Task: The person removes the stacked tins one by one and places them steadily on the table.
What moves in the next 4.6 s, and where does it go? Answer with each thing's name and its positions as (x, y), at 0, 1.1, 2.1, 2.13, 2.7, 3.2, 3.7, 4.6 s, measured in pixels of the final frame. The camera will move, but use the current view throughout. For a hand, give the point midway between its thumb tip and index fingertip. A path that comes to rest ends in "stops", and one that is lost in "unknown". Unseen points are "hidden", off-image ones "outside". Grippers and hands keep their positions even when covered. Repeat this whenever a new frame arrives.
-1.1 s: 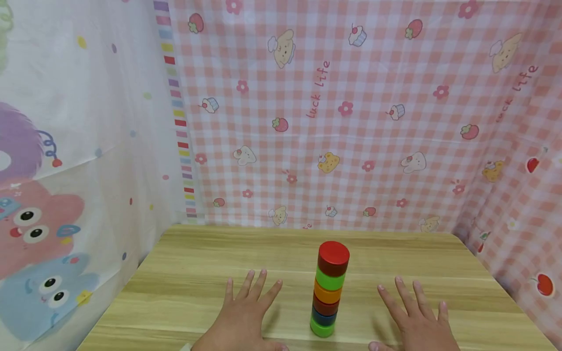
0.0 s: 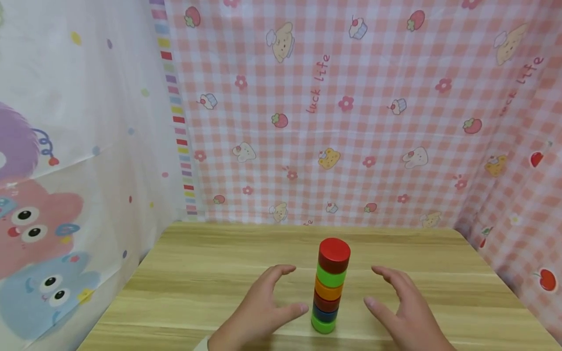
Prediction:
red round tin: (335, 254) (335, 254) (335, 254) (335, 254) (340, 252) (349, 246) (356, 242) (360, 241)
left hand: (300, 278) (332, 258) (334, 259) stops
right hand: (361, 275) (339, 238) (328, 246) (327, 246) (332, 244) (341, 238) (347, 234) (352, 234)

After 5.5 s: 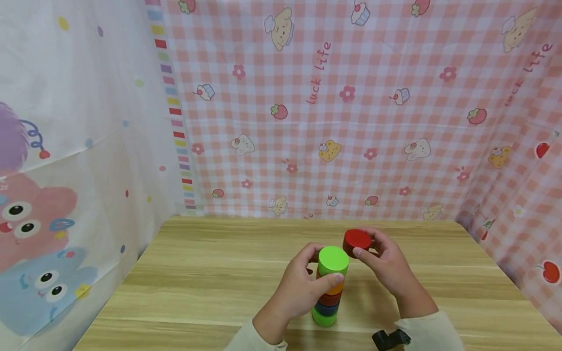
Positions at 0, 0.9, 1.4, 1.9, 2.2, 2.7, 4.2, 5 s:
red round tin: (357, 243) (353, 250) (354, 252) (355, 256) (355, 259) (355, 262) (353, 272) (352, 273)
right hand: (349, 236) (346, 244) (347, 245) (347, 249) (348, 252) (347, 255) (344, 266) (345, 268)

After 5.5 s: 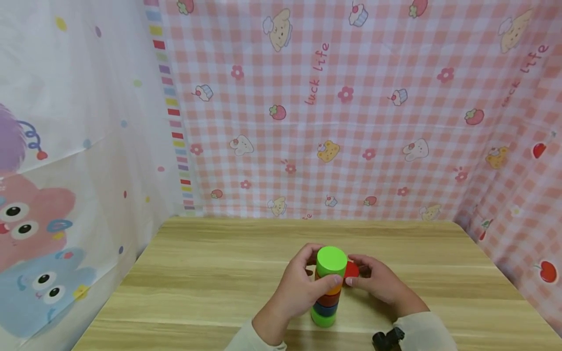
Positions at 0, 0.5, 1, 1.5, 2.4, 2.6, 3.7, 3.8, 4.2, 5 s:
green round tin: (332, 262) (332, 262) (332, 262) (332, 262) (332, 262) (332, 262) (358, 246) (359, 246) (366, 247) (375, 255)
left hand: (333, 257) (333, 256) (329, 262) (331, 265) stops
right hand: (342, 262) (346, 249) (346, 236) (331, 247) (324, 255) (324, 256) (348, 240) (349, 240) (356, 240) (367, 247)

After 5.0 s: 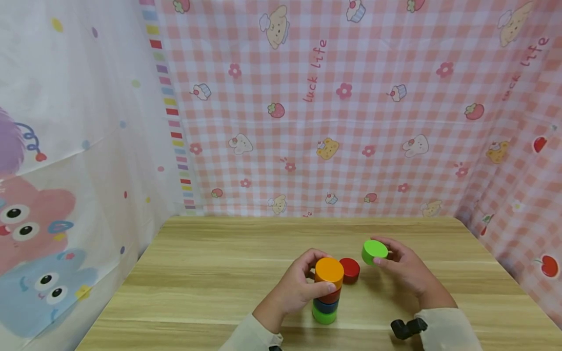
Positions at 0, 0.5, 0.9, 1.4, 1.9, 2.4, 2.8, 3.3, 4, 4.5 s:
green round tin: (375, 253) (377, 258) (378, 258) (378, 262) (375, 265) stops
right hand: (367, 244) (368, 249) (369, 250) (368, 253) (365, 258) (365, 262) (366, 260) (369, 248) (358, 231) (335, 244)

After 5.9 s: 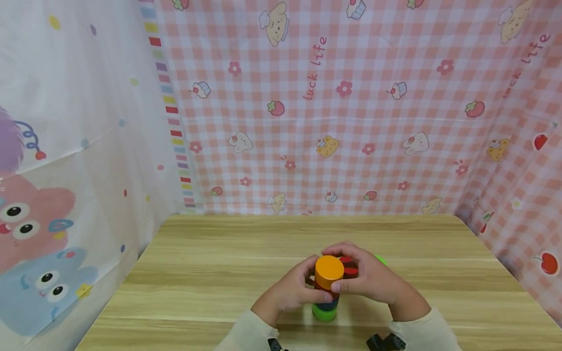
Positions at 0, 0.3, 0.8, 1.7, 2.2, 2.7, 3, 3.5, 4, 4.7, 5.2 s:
orange round tin: (329, 271) (329, 271) (337, 264) (359, 251) (369, 247) (379, 246) (386, 245) (394, 248) (398, 250) (404, 253) (405, 257)
right hand: (323, 264) (323, 265) (330, 258) (350, 245) (359, 242) (370, 239) (376, 240) (382, 241) (387, 243) (393, 246) (394, 249)

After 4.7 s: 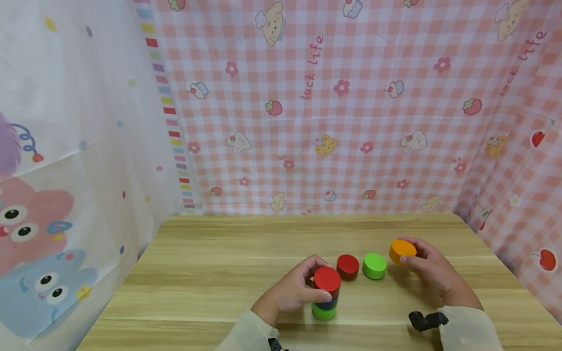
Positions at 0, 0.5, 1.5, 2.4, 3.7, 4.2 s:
orange round tin: (403, 252) (404, 255) (402, 261) (401, 264) (400, 266) hidden
right hand: (392, 244) (393, 247) (392, 253) (392, 258) (379, 224) (356, 233)

